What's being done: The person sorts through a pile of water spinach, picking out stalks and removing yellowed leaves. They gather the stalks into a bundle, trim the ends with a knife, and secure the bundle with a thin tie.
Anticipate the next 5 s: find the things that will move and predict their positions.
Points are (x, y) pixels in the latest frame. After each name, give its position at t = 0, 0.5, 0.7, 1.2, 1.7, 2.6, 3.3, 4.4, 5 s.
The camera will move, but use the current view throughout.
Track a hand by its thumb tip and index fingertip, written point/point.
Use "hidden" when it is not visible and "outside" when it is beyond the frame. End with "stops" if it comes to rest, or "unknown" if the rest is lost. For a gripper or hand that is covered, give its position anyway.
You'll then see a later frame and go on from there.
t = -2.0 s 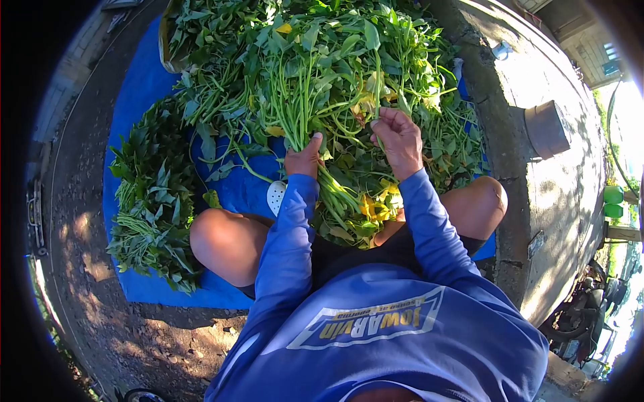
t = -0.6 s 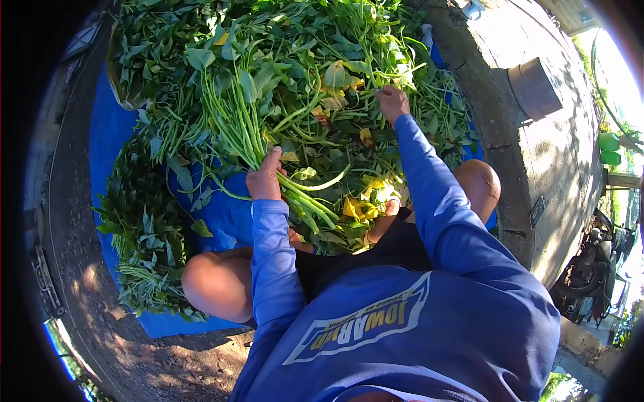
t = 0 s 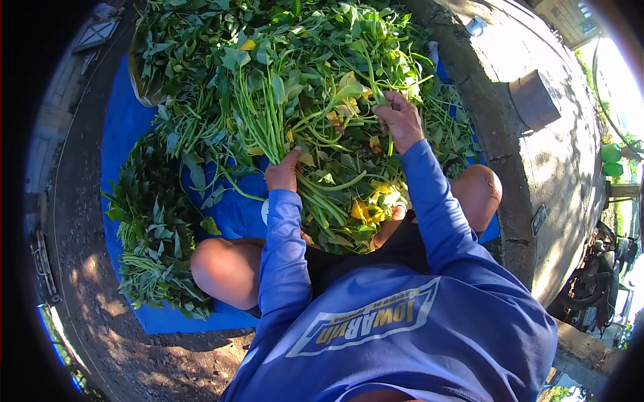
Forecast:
bundle of water spinach stalks: (270, 126) (285, 122) (278, 124) (283, 124) (270, 125) (284, 129) (279, 131) (259, 128) (272, 125)
single water spinach stalk: (372, 78) (309, 147) (315, 147) (313, 155) (307, 162) (310, 141) hidden hidden hidden
single water spinach stalk: hidden hidden hidden hidden hidden hidden hidden (392, 58) (416, 43)
left hand: (296, 147)/(294, 155) (311, 142)/(305, 137) (305, 144)/(298, 141) (311, 144)/(302, 143) (301, 142)/(295, 141) (312, 145)/(311, 147) (300, 143)/(310, 154) (292, 143)/(291, 149) (303, 149)/(298, 155)
right hand: (374, 108)/(374, 99) (331, 177)/(326, 162) (351, 171)/(346, 162) (342, 183)/(333, 173) (368, 224)/(356, 212) (327, 176)/(330, 165) (324, 170)/(321, 164) (398, 87)/(397, 81) (440, 67)/(431, 64)

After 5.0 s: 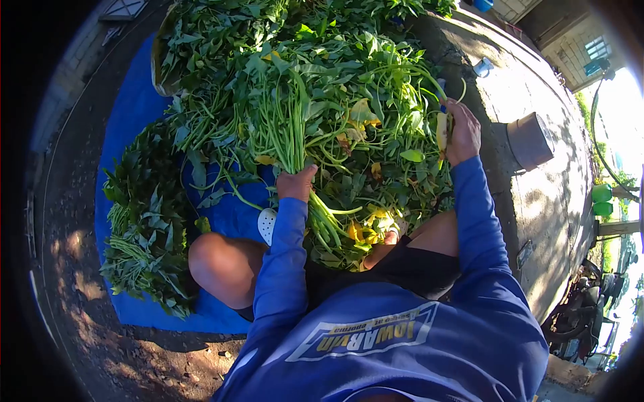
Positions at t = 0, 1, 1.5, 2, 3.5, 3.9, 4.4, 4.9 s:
bundle of water spinach stalks: (288, 136) (298, 153) (263, 145) (268, 139) (190, 123) (245, 117) (281, 137) (288, 141)
single water spinach stalk: (431, 80) (315, 156) hidden hidden hidden hidden hidden hidden
yellowed leaf: (442, 131) (332, 211) (370, 223) hidden hidden hidden hidden hidden
single water spinach stalk: hidden hidden hidden hidden (316, 92) (382, 63) (306, 149) (301, 149)
left hand: (314, 164)/(307, 168) (324, 168)/(318, 171) (292, 154)/(291, 160) (288, 145)/(285, 160) (216, 127)/(217, 136) (274, 132)/(272, 143) (300, 148)/(307, 162) (312, 159)/(312, 169)
right hand: (449, 104)/(441, 100) (326, 192)/(325, 193) (367, 221)/(370, 214) (328, 193)/(327, 192) (317, 99)/(315, 94) (384, 76)/(372, 66) (309, 158)/(309, 159) (314, 172)/(314, 169)

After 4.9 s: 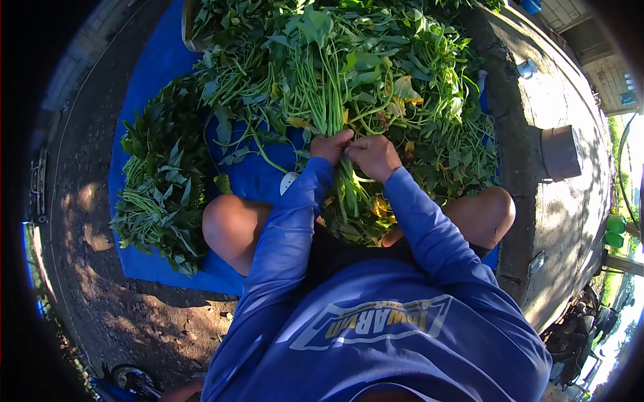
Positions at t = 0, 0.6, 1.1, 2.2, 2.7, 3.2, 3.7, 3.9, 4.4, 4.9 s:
bundle of water spinach stalks: (327, 106) (327, 107) (302, 92) (326, 92) (336, 103) (339, 106) (337, 115) (335, 116) (327, 112) (324, 108)
single water spinach stalk: hidden hidden (386, 79) (361, 104) (366, 108) hidden hidden hidden hidden hidden
single water spinach stalk: hidden hidden hidden hidden hidden (432, 76) (354, 118) (349, 118) hidden hidden
left hand: (350, 127)/(348, 137) (351, 137)/(347, 145) (329, 115)/(325, 122) (351, 117)/(355, 119) (362, 136)/(361, 136) (363, 136)/(356, 138) (353, 131)/(356, 139) (355, 130)/(349, 138) (344, 130)/(352, 141) (341, 124)/(338, 130)
right hand: (352, 141)/(351, 138) (346, 107)/(349, 108) (390, 90)/(396, 93) (377, 157)/(372, 139) (375, 128)/(368, 123) (426, 116)/(429, 108) (365, 154)/(364, 147) (359, 157)/(356, 150) (353, 153)/(349, 152) (348, 157)/(343, 147)

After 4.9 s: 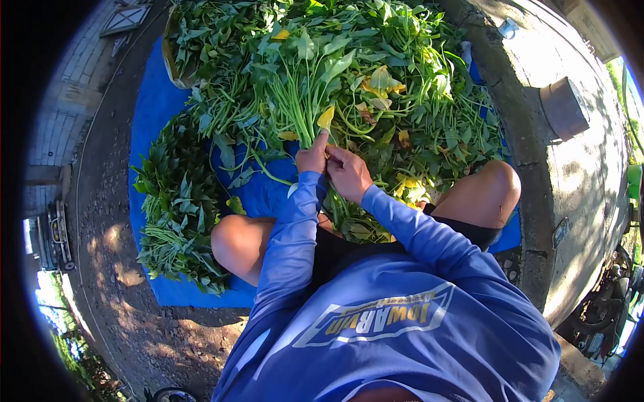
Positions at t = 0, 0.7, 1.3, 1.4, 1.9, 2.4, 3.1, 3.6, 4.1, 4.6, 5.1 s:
bundle of water spinach stalks: (303, 119) (263, 106) (164, 125) (157, 125) (151, 140) (156, 135) (177, 114) (191, 109) (200, 111) (217, 137) (232, 142)
loose handful of water spinach: hidden hidden (249, 77) (249, 77) (273, 64) (294, 52) (345, 45) (347, 85) (340, 87) (330, 93) (330, 93)
left hand: (322, 130)/(322, 136) (291, 107)/(289, 119) (176, 105)/(183, 116) (171, 108)/(178, 117) (162, 121)/(171, 129) (168, 117)/(177, 124) (189, 97)/(194, 107) (210, 93)/(211, 102) (221, 98)/(221, 106) (238, 129)/(242, 136) (256, 137)/(258, 144)
right hand: (331, 160)/(326, 151) (331, 167)/(334, 168) (290, 117)/(293, 80) (272, 100)/(275, 61) (306, 96)/(309, 54) (321, 74)/(329, 40) (374, 80)/(385, 35) (370, 127)/(376, 109) (366, 122)/(360, 106) (356, 97)/(353, 91) (331, 115)/(332, 113)

